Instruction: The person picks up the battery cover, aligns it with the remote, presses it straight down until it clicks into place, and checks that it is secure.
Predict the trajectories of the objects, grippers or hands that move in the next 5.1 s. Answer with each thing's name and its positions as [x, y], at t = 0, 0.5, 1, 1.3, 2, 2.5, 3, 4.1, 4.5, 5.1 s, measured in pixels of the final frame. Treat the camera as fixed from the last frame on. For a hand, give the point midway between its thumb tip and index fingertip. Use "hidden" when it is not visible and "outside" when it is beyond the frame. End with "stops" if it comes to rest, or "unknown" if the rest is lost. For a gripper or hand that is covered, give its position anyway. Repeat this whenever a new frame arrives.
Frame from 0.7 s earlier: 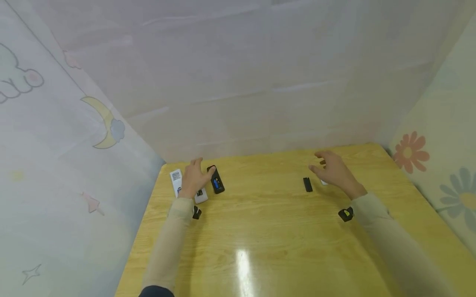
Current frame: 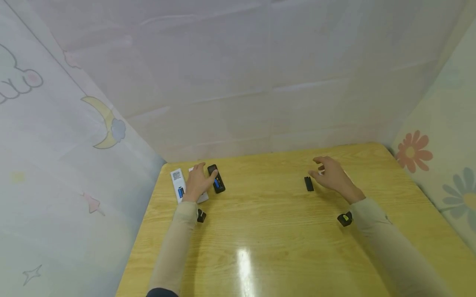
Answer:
left hand: [215, 167] [218, 170] [218, 173] [219, 175] [220, 177] [221, 178] [220, 176] stops
right hand: [317, 166] [315, 170] [315, 174] [314, 176] [314, 181] [313, 183] [313, 182] [312, 185] [313, 183] [315, 182]

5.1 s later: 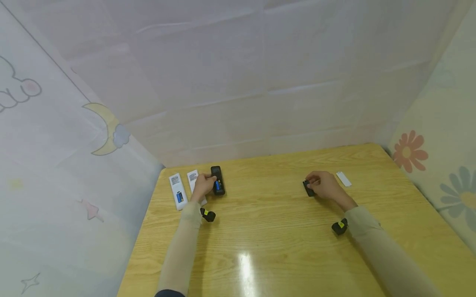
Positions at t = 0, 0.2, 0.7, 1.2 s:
black battery cover: [308, 188] [309, 187] [308, 182] [304, 178]
right hand: [312, 183] [313, 182] [312, 177] [309, 173]

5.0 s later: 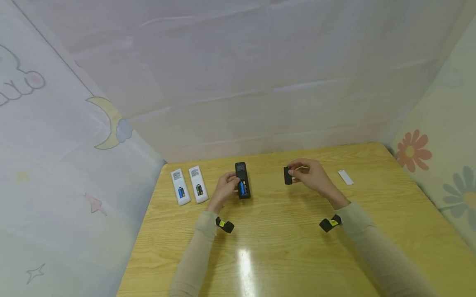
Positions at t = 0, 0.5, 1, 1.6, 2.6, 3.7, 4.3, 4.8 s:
black remote control: [242, 180] [243, 180] [245, 179] [247, 177] [252, 177] [258, 178] [265, 176] [267, 176]
black battery cover: [288, 175] [285, 176] [282, 177] [279, 175] [274, 175] [271, 176] stops
left hand: [242, 175] [243, 175] [244, 175] [246, 172] [252, 172] [257, 172] [264, 170] [267, 170]
right hand: [294, 169] [291, 170] [288, 172] [285, 170] [280, 169] [277, 170] stops

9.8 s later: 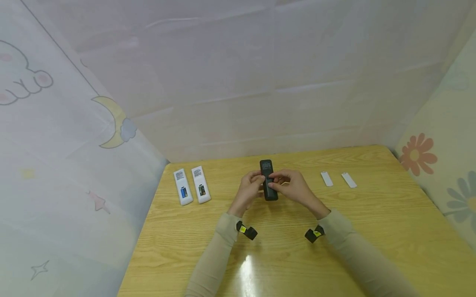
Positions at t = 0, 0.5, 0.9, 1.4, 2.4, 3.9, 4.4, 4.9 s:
black remote control: [269, 180] [268, 180] [268, 179] [269, 179] [269, 179] [267, 180] [265, 178] [258, 176]
black battery cover: [270, 186] [270, 185] [270, 185] [270, 185] [271, 185] [268, 187] [267, 184] [259, 182]
left hand: [268, 174] [268, 173] [267, 173] [268, 173] [269, 173] [266, 174] [266, 173] [258, 171]
right hand: [275, 182] [275, 181] [275, 180] [276, 179] [276, 181] [274, 181] [272, 179] [267, 176]

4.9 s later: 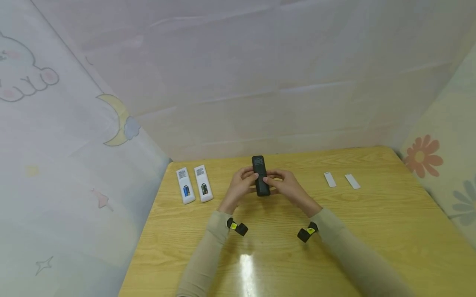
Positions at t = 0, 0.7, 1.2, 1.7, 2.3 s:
black remote control: [260, 176] [252, 173] [245, 171] [241, 171] [235, 169]
black battery cover: [262, 181] [254, 179] [247, 178] [242, 176] [236, 175]
left hand: [261, 171] [253, 169] [247, 168] [241, 168] [235, 167]
right hand: [269, 176] [261, 174] [254, 173] [249, 171] [243, 171]

